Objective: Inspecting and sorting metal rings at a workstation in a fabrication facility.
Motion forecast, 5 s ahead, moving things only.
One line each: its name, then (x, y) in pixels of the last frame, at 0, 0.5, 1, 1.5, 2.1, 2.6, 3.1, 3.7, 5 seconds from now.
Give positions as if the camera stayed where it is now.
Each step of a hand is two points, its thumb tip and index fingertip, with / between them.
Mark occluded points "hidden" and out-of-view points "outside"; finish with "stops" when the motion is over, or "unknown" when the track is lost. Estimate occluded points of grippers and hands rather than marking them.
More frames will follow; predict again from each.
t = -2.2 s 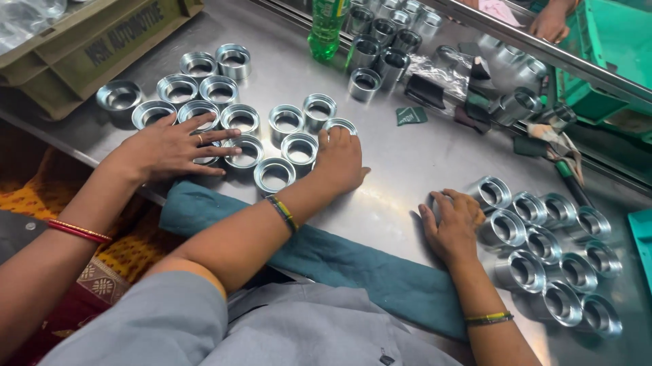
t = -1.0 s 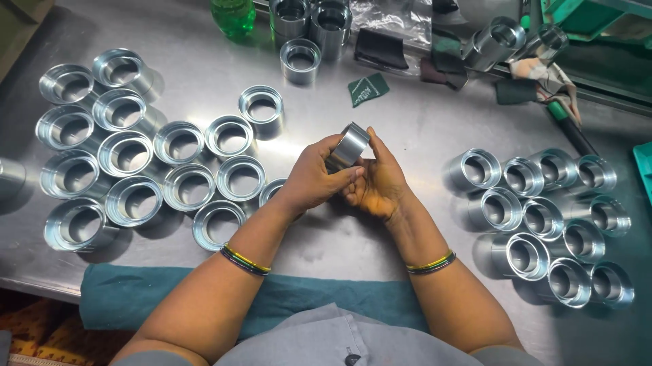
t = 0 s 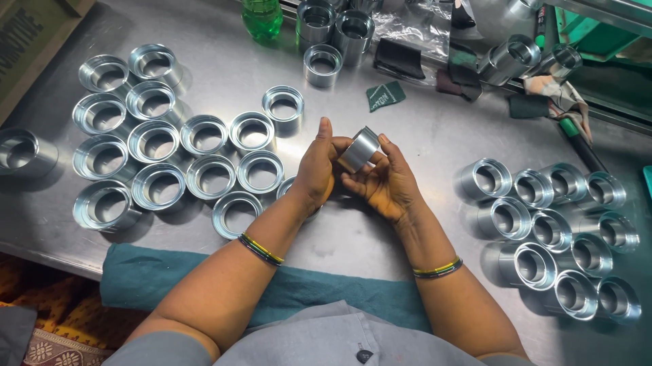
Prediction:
shiny metal ring: (360, 149) (370, 141) (370, 141) (369, 141) (431, 190) (476, 203) stops
shiny metal ring: hidden (522, 80) (522, 80) (522, 80) (522, 80) (510, 82) (508, 45) (513, 35) (513, 35)
shiny metal ring: (283, 106) (283, 106) (283, 106) (283, 106) (283, 106) (283, 106) (283, 106) (306, 110) (369, 145)
left hand: (321, 124)/(359, 148) (358, 169)/(365, 136) (362, 173)/(368, 132) (366, 170)/(373, 137) (353, 139)/(342, 119) (354, 151)/(337, 125) (356, 153)/(341, 129) (354, 141)/(346, 108) (368, 168)/(380, 130)
right hand: (383, 136)/(349, 149) (390, 130)/(368, 135) (388, 131)/(360, 137) (393, 129)/(370, 121) (424, 221)/(423, 209) (479, 102)/(493, 89) (500, 61)/(504, 55) (306, 133)/(299, 134) (390, 121)/(373, 114)

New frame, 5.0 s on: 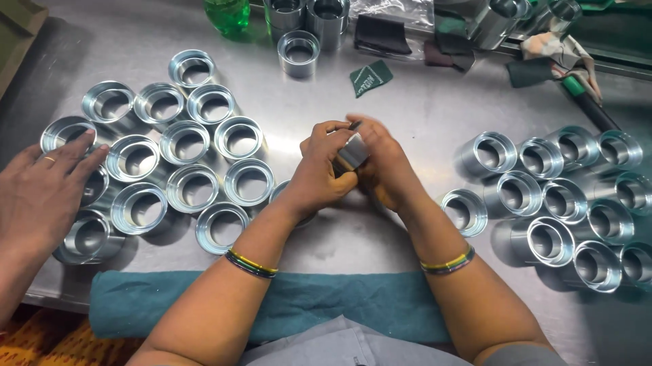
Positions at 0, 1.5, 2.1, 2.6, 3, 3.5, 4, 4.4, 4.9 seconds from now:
shiny metal ring: (352, 149) (363, 130) (409, 117) (428, 125) (419, 122) (468, 146) (514, 159) stops
shiny metal ring: (238, 138) hidden (315, 138) (328, 142) (328, 145) (329, 140) (335, 128) (351, 142) (350, 144)
left hand: (351, 178)/(359, 137) (306, 125)/(283, 107) (353, 168)/(333, 132) (354, 176)/(338, 154) (347, 173)/(338, 158) (344, 163)/(337, 150) (347, 150)/(333, 123) (344, 171)/(354, 133) (343, 173)/(351, 133)
right hand: (368, 127)/(350, 120) (380, 120)/(373, 134) (442, 110)/(424, 127) (439, 125)/(444, 139) (397, 145)/(416, 139) (473, 175)/(478, 152) (347, 142)/(360, 98) (370, 116)/(344, 120) (359, 131)/(345, 122)

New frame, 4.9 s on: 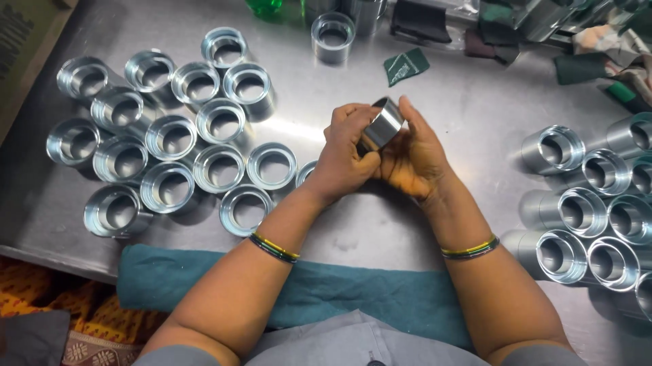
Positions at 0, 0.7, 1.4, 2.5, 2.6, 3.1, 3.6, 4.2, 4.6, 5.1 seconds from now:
shiny metal ring: (382, 124) (373, 125) (490, 95) (528, 111) stops
shiny metal ring: (309, 176) (309, 176) (352, 178) (382, 136) (383, 128) (379, 128) (366, 141) (533, 177) stops
shiny metal ring: (247, 85) (247, 85) (247, 85) (247, 85) (247, 85) (247, 85) (247, 85) (368, 127) (378, 127) (379, 123)
left hand: (372, 156)/(382, 114) (378, 149)/(378, 136) (382, 208)/(344, 198) (375, 162)/(385, 126) (379, 161)/(380, 124) (377, 156)/(378, 122) (330, 111)/(306, 101) (377, 147)/(372, 130) (374, 154)/(373, 123) (377, 149)/(375, 121)
right hand: (391, 112)/(376, 103) (386, 116)/(375, 100) (463, 108)/(487, 102) (397, 118)/(377, 117) (388, 126)/(383, 108) (385, 119)/(376, 106) (365, 153)/(368, 160) (402, 121)/(390, 133) (387, 132)/(381, 108) (378, 133)/(384, 95)

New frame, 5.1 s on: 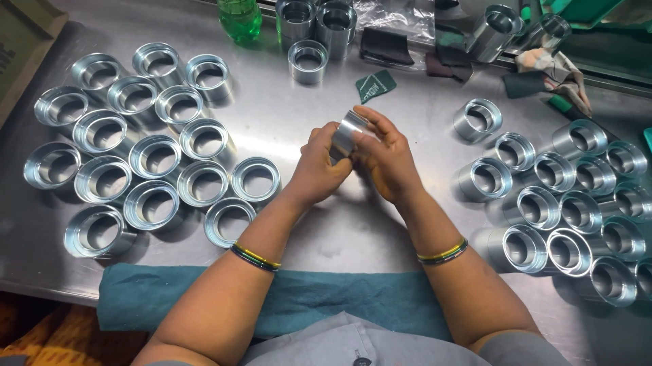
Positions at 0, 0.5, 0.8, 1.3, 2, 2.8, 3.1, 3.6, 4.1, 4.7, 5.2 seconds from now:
shiny metal ring: (350, 133) (345, 139) (407, 137) (463, 147) stops
shiny metal ring: (256, 179) (256, 179) (287, 168) (337, 151) (356, 141) (339, 137) (348, 143) (439, 113) stops
shiny metal ring: (204, 140) (204, 140) (204, 140) (204, 140) (204, 140) (204, 140) (204, 140) (271, 138) (356, 135) (354, 137) (345, 137)
left hand: (350, 159)/(348, 131) (320, 126)/(327, 134) (336, 150)/(306, 147) (355, 176)/(345, 161) (351, 168)/(354, 134) (318, 122)/(329, 135) (295, 125)/(250, 109) (323, 143)/(292, 103) (359, 158)/(358, 140) (352, 163)/(353, 132) (332, 131)/(336, 135)
right hand: (350, 143)/(355, 107) (378, 128)/(359, 140) (387, 157)/(401, 141) (363, 143)/(372, 140) (362, 135)/(350, 124) (371, 128)/(355, 142) (346, 154)/(354, 148) (385, 128)/(392, 118) (376, 116)/(340, 143) (374, 126)/(352, 127) (372, 127)/(354, 134)

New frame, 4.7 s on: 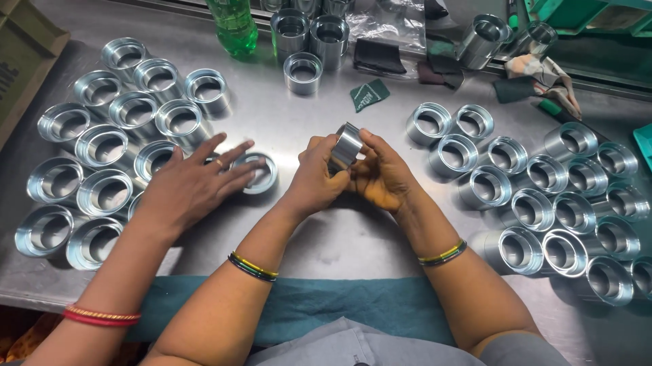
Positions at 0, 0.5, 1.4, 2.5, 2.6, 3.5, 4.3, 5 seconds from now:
shiny metal ring: (346, 146) (337, 147) (475, 135) (563, 162) stops
shiny metal ring: (255, 173) (255, 173) (271, 123) (322, 120) (331, 129) (339, 142) (322, 152) (523, 141)
shiny metal ring: hidden (224, 148) (224, 148) (224, 148) (224, 148) (224, 148) (224, 148) (323, 147)
left hand: (346, 172)/(346, 141) (324, 142)/(328, 145) (308, 145)/(280, 138) (334, 137)/(324, 126) (334, 148)/(324, 124) (333, 164)/(339, 133) (300, 127)/(308, 139) (343, 168)/(331, 159)
right hand: (366, 135)/(345, 137) (364, 136)/(346, 143) (518, 128)/(496, 138) (365, 133)/(370, 117) (330, 135)/(341, 106) (354, 124)/(329, 130) (351, 133)/(341, 149) (415, 120)/(425, 109)

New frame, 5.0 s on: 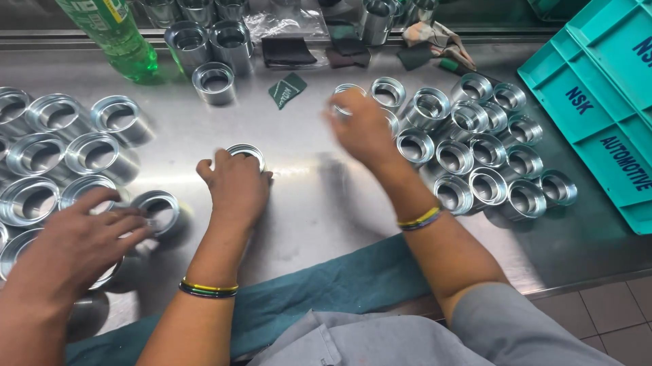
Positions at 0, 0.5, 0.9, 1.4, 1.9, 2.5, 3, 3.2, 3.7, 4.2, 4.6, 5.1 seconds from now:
shiny metal ring: (243, 161) (251, 148) (251, 149) (242, 153) (277, 115) (400, 83) (390, 89) stops
shiny metal ring: (155, 212) (155, 212) (155, 212) (155, 212) (155, 212) (234, 171) (263, 146) (278, 151) (276, 151) (258, 154) (259, 142) (354, 90)
left hand: (269, 177)/(254, 172) (261, 174)/(249, 142) (259, 176)/(252, 145) (261, 175)/(255, 150) (230, 146)/(195, 133) (266, 184)/(240, 174) (261, 163)/(258, 146) (268, 182)/(266, 146) (265, 181)/(263, 145) (260, 171)/(256, 157) (214, 143)/(212, 144) (244, 171)/(205, 149)
right hand: (325, 115)/(331, 102) (261, 146)/(249, 136) (260, 142)/(250, 132) (255, 145)/(246, 131) (285, 132)/(294, 126) (383, 102)/(392, 94) (245, 161)/(249, 128) (274, 126)/(252, 145) (274, 134)/(258, 134) (253, 154)/(249, 135) (267, 145)/(263, 152) (322, 119)/(334, 88)

